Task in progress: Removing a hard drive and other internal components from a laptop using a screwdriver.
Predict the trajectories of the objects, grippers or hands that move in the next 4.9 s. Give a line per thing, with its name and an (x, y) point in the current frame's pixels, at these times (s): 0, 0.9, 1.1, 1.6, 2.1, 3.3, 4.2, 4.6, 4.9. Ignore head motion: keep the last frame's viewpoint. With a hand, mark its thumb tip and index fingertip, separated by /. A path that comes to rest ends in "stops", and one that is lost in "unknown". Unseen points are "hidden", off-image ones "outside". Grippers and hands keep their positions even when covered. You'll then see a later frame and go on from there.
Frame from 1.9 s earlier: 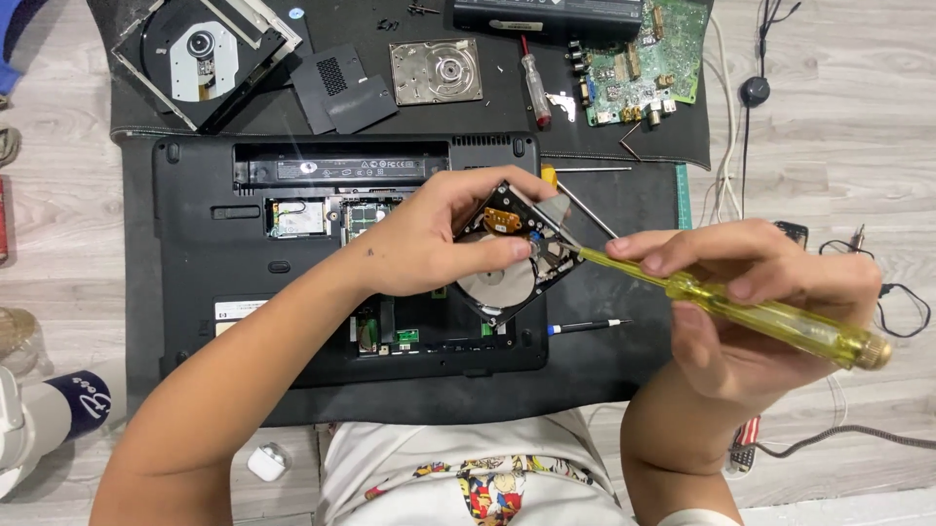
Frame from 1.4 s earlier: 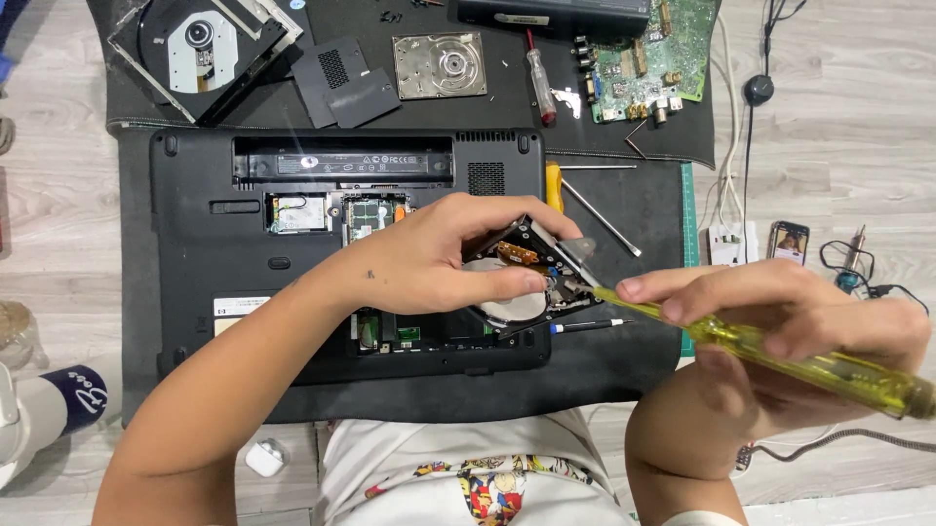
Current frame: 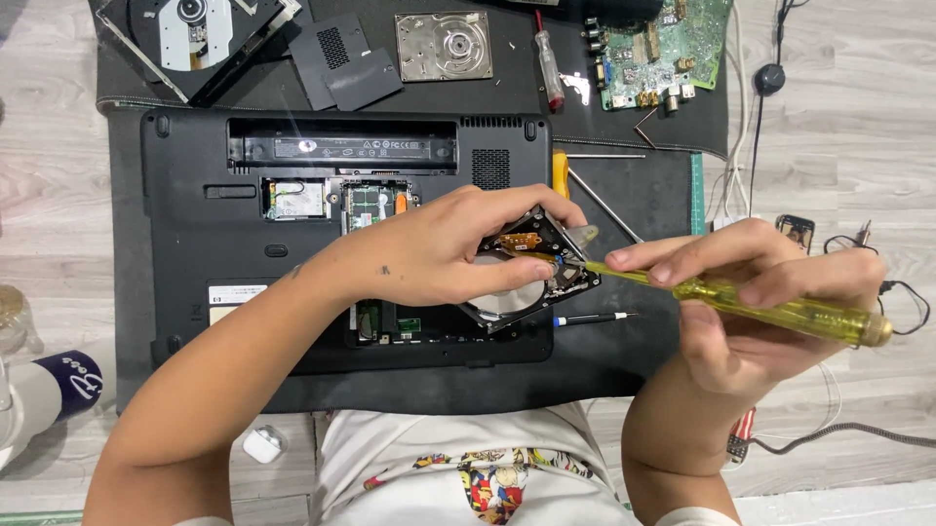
translucent yellow screwdriver: (731, 300) (697, 244) (711, 251) (657, 205) (640, 186) (628, 211) (600, 181) (592, 176) (588, 176)
opened black hard drive: (524, 272) (513, 268) (511, 271) (501, 276) (499, 273) (502, 277) stops
round silver disk platter: (503, 289) (490, 287) (488, 288) (478, 292) (477, 290) (481, 293) stops
left hand: (547, 268)/(579, 231) (541, 275)/(564, 233) (535, 276)/(569, 235) (527, 281)/(558, 245) (516, 274)/(557, 236) (532, 283)/(559, 236) (539, 285)/(550, 233) (534, 289)/(535, 245) (531, 290)/(527, 250)
right hand: (691, 301)/(770, 291) (676, 256)/(730, 233) (680, 262)/(746, 237) (623, 240)/(701, 179) (621, 206)/(686, 156) (609, 222)/(682, 192) (566, 199)/(629, 140) (561, 202)/(610, 132) (556, 202)/(602, 132)

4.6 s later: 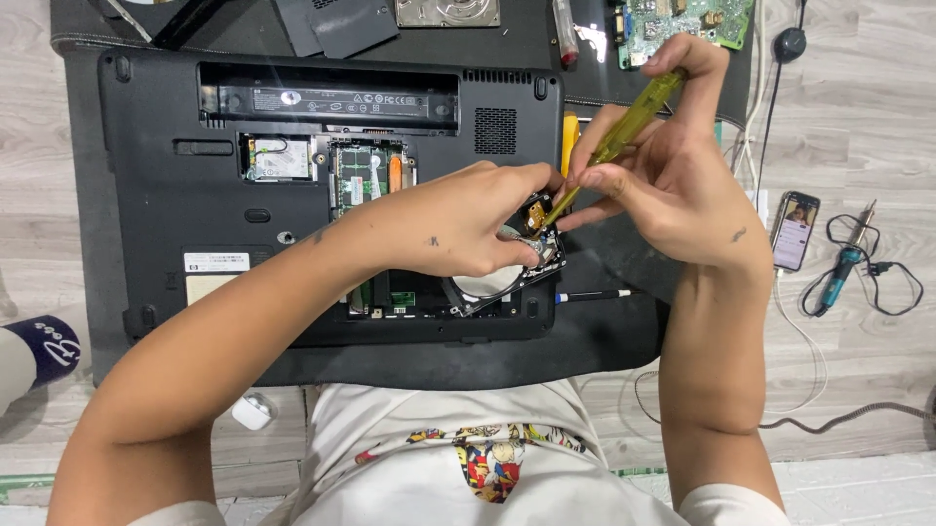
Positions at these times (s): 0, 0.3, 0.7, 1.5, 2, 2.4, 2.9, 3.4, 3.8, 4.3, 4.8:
translucent yellow screwdriver: (614, 142) (609, 141) (618, 144) (622, 140) (606, 142) (597, 138) (597, 135) (597, 129) (631, 132) (791, 242) (616, 303)
opened black hard drive: (502, 256) (499, 255) (498, 249) (506, 259) (502, 258) (499, 256) (501, 254) (501, 247) (508, 254) (533, 263) (531, 276)
round silver disk platter: (484, 272) (482, 272) (480, 269) (488, 278) (484, 276) (483, 275) (486, 271) (485, 266) (488, 270) (507, 281) (509, 290)
left hand: (538, 265)/(541, 217) (536, 266)/(532, 222) (534, 257)/(542, 212) (532, 259)/(561, 212) (525, 260)/(521, 228) (526, 260)/(520, 226) (525, 256)/(526, 222) (527, 254)/(529, 219) (531, 248)/(564, 212) (554, 266)/(603, 222) (553, 274)/(604, 222)
right hand: (575, 170)/(639, 90) (570, 171)/(629, 90) (585, 166)/(649, 84) (580, 166)/(645, 81) (573, 172)/(619, 82) (568, 167)/(610, 78) (565, 163)/(606, 80) (564, 159)/(606, 76) (589, 167)/(658, 55) (722, 232)/outside (627, 281)/(567, 261)

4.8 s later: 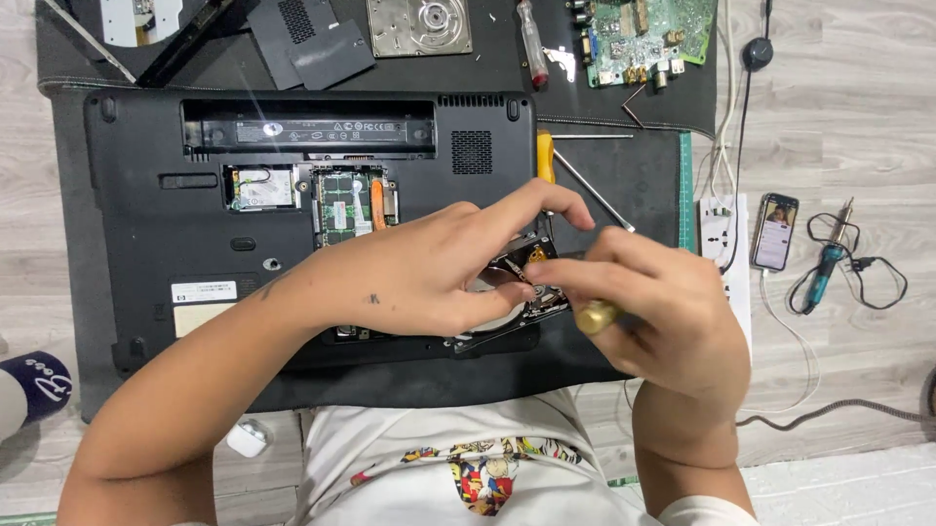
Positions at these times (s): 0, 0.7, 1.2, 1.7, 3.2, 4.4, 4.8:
translucent yellow screwdriver: (592, 314) (602, 348) (628, 380) (655, 351) (667, 284) (663, 257) (792, 224)
opened black hard drive: (509, 292) (545, 262) (557, 273) (559, 268) (548, 233) (571, 157) (664, 182)
round silver disk platter: (488, 307) hidden hidden hidden (532, 256) (491, 186) (398, 91)
left hand: (529, 289)/(576, 237) (543, 274)/(584, 228) (560, 295)/(613, 245) (559, 291)/(613, 228) (531, 230)/(581, 151) (465, 100)/(539, 120) (417, 30)/(446, 46)
right hand: (603, 292)/(544, 276) (593, 302)/(564, 296) (598, 322)/(594, 316) (625, 285)/(635, 279) (610, 243)/(643, 189) (603, 179)/(633, 176) (697, 184)/(750, 177)

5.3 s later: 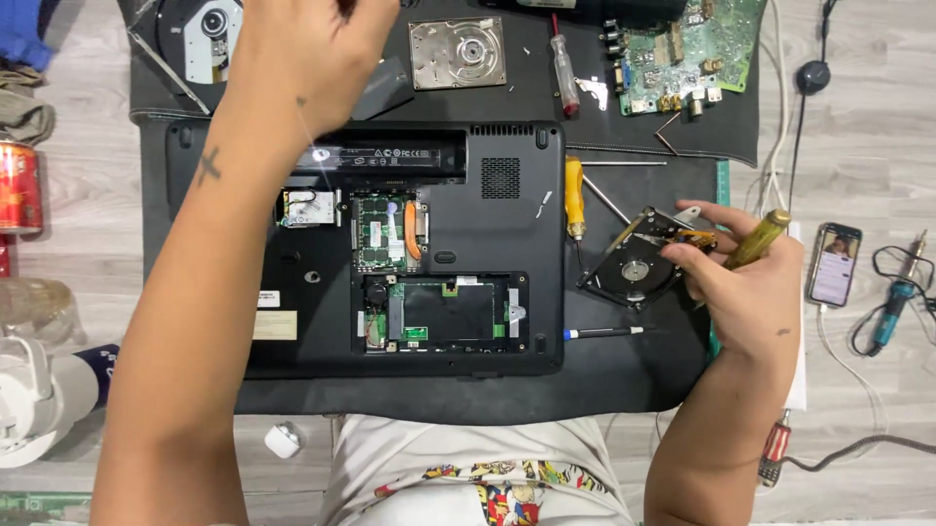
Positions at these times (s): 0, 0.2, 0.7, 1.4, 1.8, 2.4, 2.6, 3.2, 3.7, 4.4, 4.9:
translucent yellow screwdriver: (749, 248) (736, 246) (729, 242) (724, 239) (721, 232) (736, 236) (732, 237) (738, 275) (824, 292) (786, 281) (776, 261)
opened black hard drive: (643, 260) (641, 255) (638, 256) (637, 256) (638, 250) (641, 254) (640, 258) (644, 270) (657, 275) (668, 270) (667, 272)
round silver disk platter: (390, 40) (380, 14) (465, 47) (360, 53) (354, 63) stops
left hand: outside/(329, 30) (405, 25)/(369, 19) (477, 76)/(470, 25) (390, 89)/(387, 30) (396, 60)/(386, 45) (497, 210)/(529, 203) (535, 195)/(540, 193) (621, 174)/(619, 175) (646, 258)/(629, 237) (663, 261)/(655, 273) (668, 274)/(672, 272)
right hand: (665, 241)/(680, 204) (666, 237)/(685, 210) (664, 236)/(680, 209) (664, 232)/(675, 203) (665, 224)/(678, 200) (684, 224)/(681, 207) (694, 224)/(690, 252) (704, 263)/(701, 281) (865, 271)/(787, 269) (824, 275)/(777, 273) (810, 233)/(757, 255)

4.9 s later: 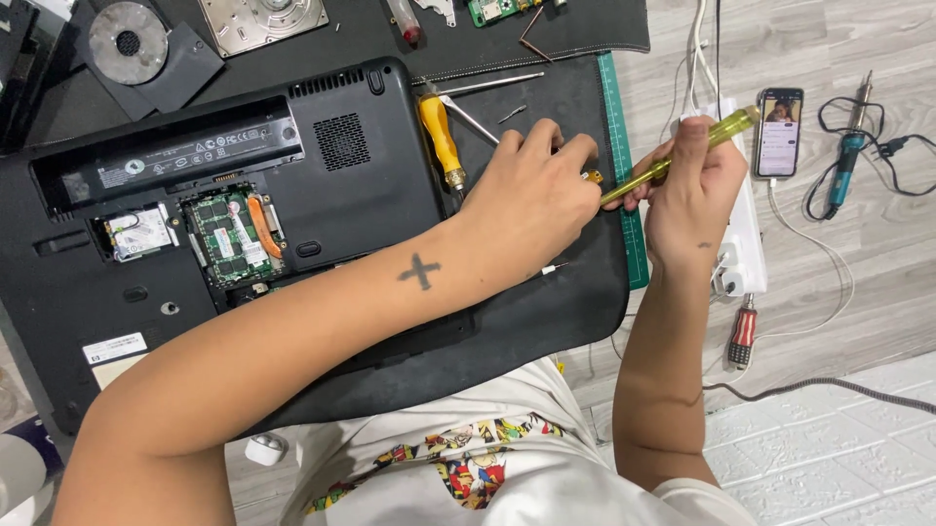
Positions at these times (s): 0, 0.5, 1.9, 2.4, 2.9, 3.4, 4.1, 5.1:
translucent yellow screwdriver: (677, 159) (692, 170) (666, 155) (668, 165) (663, 170) (648, 150) (645, 146) (678, 164)
opened black hard drive: (569, 200) (562, 198) (554, 213) (552, 212) (548, 214) (547, 213) hidden (540, 205)
left hand: (572, 201)/(575, 198) (577, 197)/(579, 195) (555, 216)/(559, 204) (544, 223)/(546, 219) (546, 227)/(534, 217) (543, 237)/(549, 213) (559, 221)/(568, 203) (553, 157)/(550, 124)
right hand: (704, 119)/(660, 157) (756, 138)/(693, 156) (691, 111)/(649, 151) (689, 144)/(660, 154) (678, 157)/(652, 161) (662, 114)/(628, 150) (653, 107)/(626, 151) (711, 133)/(664, 159)

